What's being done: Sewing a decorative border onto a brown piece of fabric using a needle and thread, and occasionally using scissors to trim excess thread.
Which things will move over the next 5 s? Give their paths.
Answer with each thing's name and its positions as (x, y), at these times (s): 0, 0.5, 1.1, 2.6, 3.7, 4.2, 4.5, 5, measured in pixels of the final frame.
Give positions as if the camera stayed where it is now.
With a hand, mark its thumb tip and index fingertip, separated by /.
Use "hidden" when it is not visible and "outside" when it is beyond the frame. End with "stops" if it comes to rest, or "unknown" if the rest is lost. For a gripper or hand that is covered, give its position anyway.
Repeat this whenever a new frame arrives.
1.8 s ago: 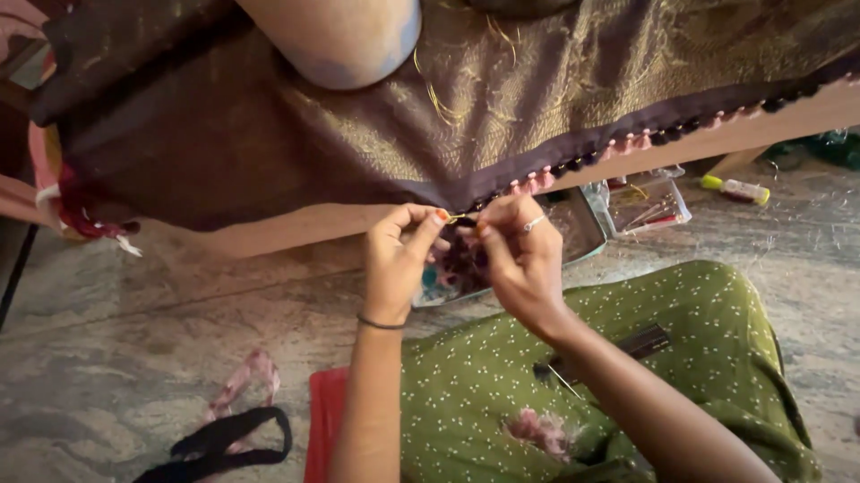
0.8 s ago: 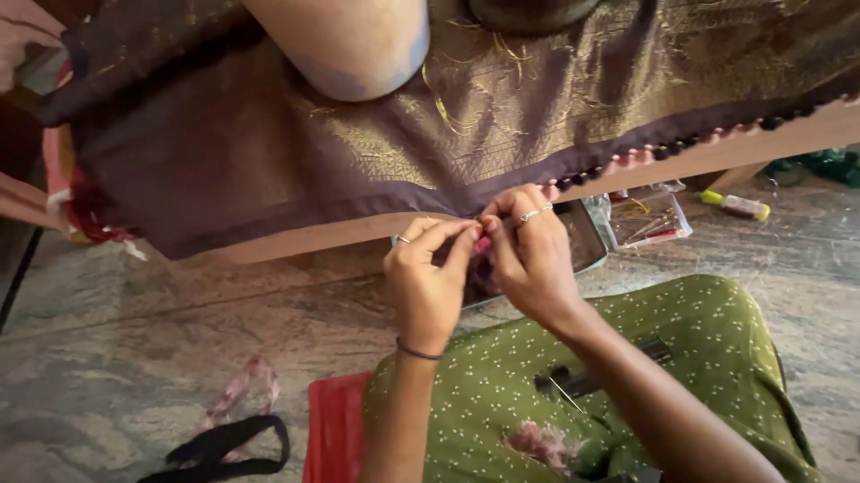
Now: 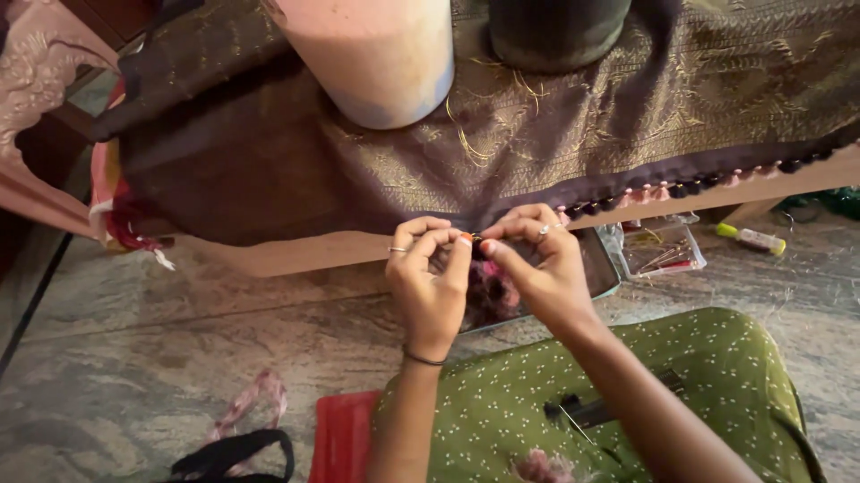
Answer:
black-handled scissors: hidden hidden hidden (624, 356) (647, 268) (621, 248) (617, 246) (602, 256)
sewing needle: hidden hidden hidden hidden (493, 260) (486, 275) (491, 278) (492, 289)
left hand: (465, 238)/(461, 238) (450, 227)/(464, 237) (445, 218)/(455, 240) (448, 263)/(453, 262) (493, 280)/(492, 267) (481, 292)/(490, 287) (485, 294)/(492, 288) (479, 303)/(485, 299)
right hand: (489, 248)/(489, 238) (509, 219)/(512, 218) (489, 218)/(489, 226) (635, 398)/(625, 367) (688, 311)/(687, 285) (725, 242)/(678, 225) (718, 233)/(683, 219) (689, 233)/(650, 219)

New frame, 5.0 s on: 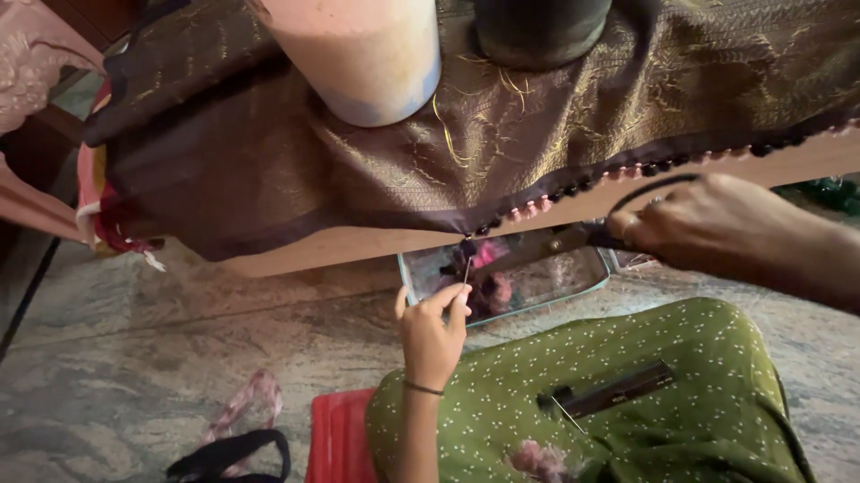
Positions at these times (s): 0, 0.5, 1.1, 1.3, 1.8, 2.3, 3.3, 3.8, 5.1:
brown fabric with gold pattern: (457, 141) (457, 141) (466, 138) (468, 136) (462, 139) (471, 140) (449, 147) (458, 151) (473, 147)
black-handled scissors: (571, 239) (681, 321) (638, 273) (626, 268) (568, 258) (576, 260) hidden hidden hidden
sewing needle: (468, 272) (585, 423) stops
left hand: (464, 293)/(470, 289) (499, 325)/(496, 324) (474, 253)/(485, 264) (474, 260)/(488, 263) (472, 263)/(487, 261) (482, 257)/(491, 261) (459, 241)/(460, 240) (436, 257)/(448, 259) (445, 244)/(457, 244)
right hand: (663, 220)/(627, 208) (731, 361)/(733, 326) (695, 328)/(716, 310) (676, 328)/(689, 300) (611, 298)/(627, 266) (604, 313)/(661, 282) unknown

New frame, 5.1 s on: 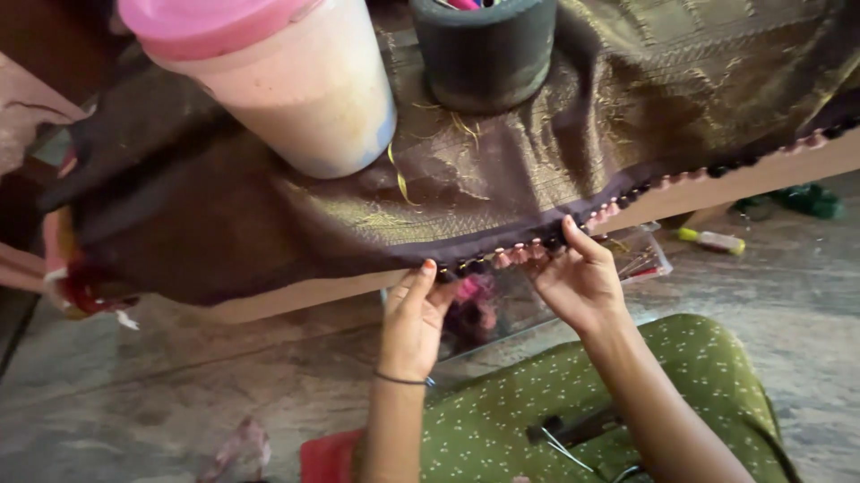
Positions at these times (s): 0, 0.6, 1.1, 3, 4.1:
brown fabric with gold pattern: (437, 174) (437, 174) (443, 189) (556, 133) (510, 160)
plastic tub with pink lid: (282, 74) (282, 74) (282, 74) (282, 74) outside
left hand: (419, 268)/(431, 268) (483, 271)/(480, 271) (508, 273)/(516, 270) (283, 161)/(265, 156) (215, 67)/(209, 64)
right hand: (568, 218)/(560, 224) (516, 259)/(527, 252) (620, 168)/(621, 169) (638, 50)/outside (572, 109)/(563, 30)

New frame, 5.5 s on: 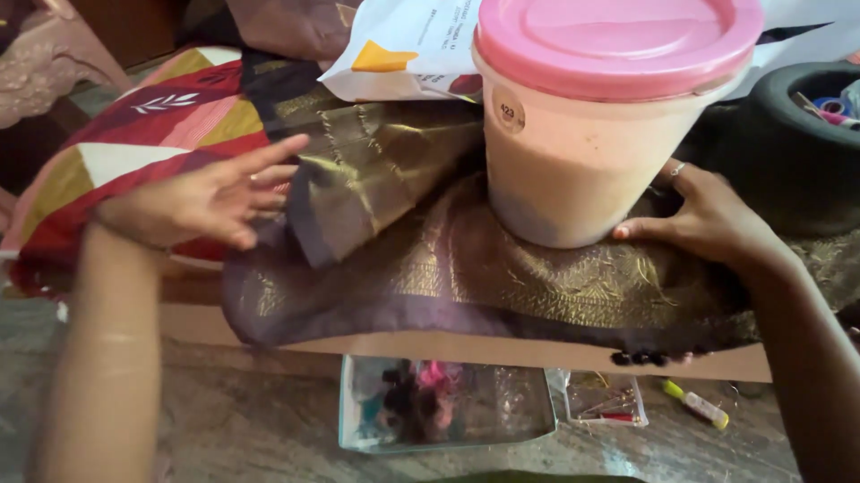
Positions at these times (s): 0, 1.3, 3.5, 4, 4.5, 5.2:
brown fabric with gold pattern: (537, 275) (598, 230) (648, 238) (648, 238) (628, 234) (606, 255)
plastic tub with pink lid: (591, 110) (435, 123) stops
dark stone mortar holding thread spools: (800, 148) (800, 148) hidden hidden hidden (697, 153)
bunch of gold thread pieces: (648, 278) hidden outside outside outside hidden
left hand: (256, 244)/(297, 145) (311, 170)/(285, 180) unknown
right hand: (622, 236)/(629, 169) (826, 158)/(845, 137) outside/(854, 448) (640, 478)/(635, 442) unknown

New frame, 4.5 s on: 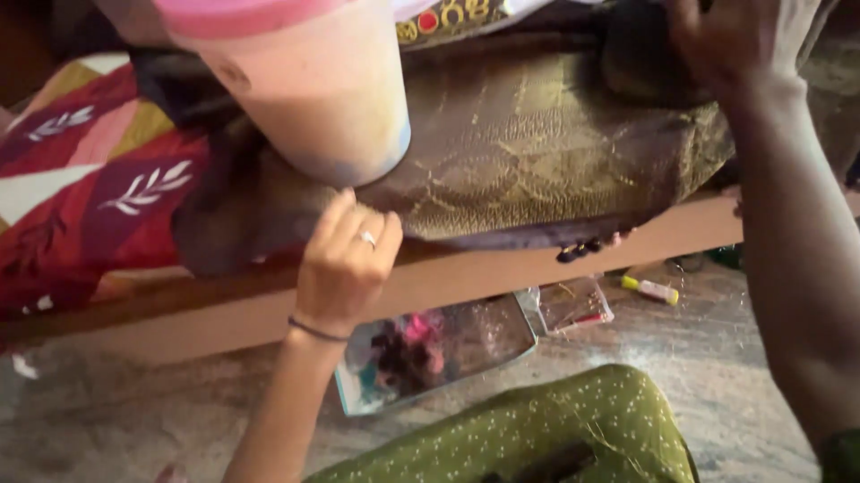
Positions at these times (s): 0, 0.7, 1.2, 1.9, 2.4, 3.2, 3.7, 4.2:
brown fabric with gold pattern: (504, 154) (490, 180) (467, 163) (486, 172) (456, 221) (449, 214) (474, 201) (553, 187)
plastic tub with pink lid: (306, 81) (306, 81) (271, 115) (279, 133) (356, 63) (324, 73) (286, 100) (286, 100)
dark stone mortar holding thread spools: hidden (544, 57) (469, 65) (479, 56) (479, 56) (479, 56) (479, 56) (510, 86)
left hand: (388, 232)/(394, 209) (385, 287)/(384, 270) (368, 175)/(176, 144) (151, 165)/(146, 149) (190, 173)/(177, 185) (168, 141)/(156, 147) (167, 189)/(137, 180) (549, 81)/(509, 67)

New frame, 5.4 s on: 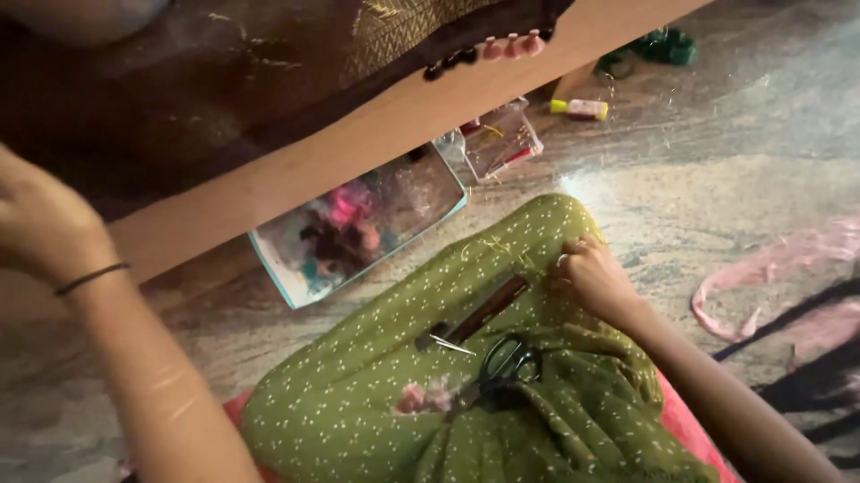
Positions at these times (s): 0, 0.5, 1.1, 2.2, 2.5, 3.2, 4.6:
brown fabric with gold pattern: (269, 87) (269, 87) (269, 87) (269, 87) (269, 87) (174, 27) hidden
black-handled scissors: (490, 378) (490, 378) hidden hidden hidden hidden (474, 369)
plastic tub with pink lid: (87, 19) outside outside outside outside outside hidden
bunch of gold thread pieces: (517, 258) (542, 249) outside hidden hidden (258, 45) hidden
right hand: (553, 297)/(551, 276) (556, 249)/(553, 256) outside outside outside outside (533, 364)/(496, 337)

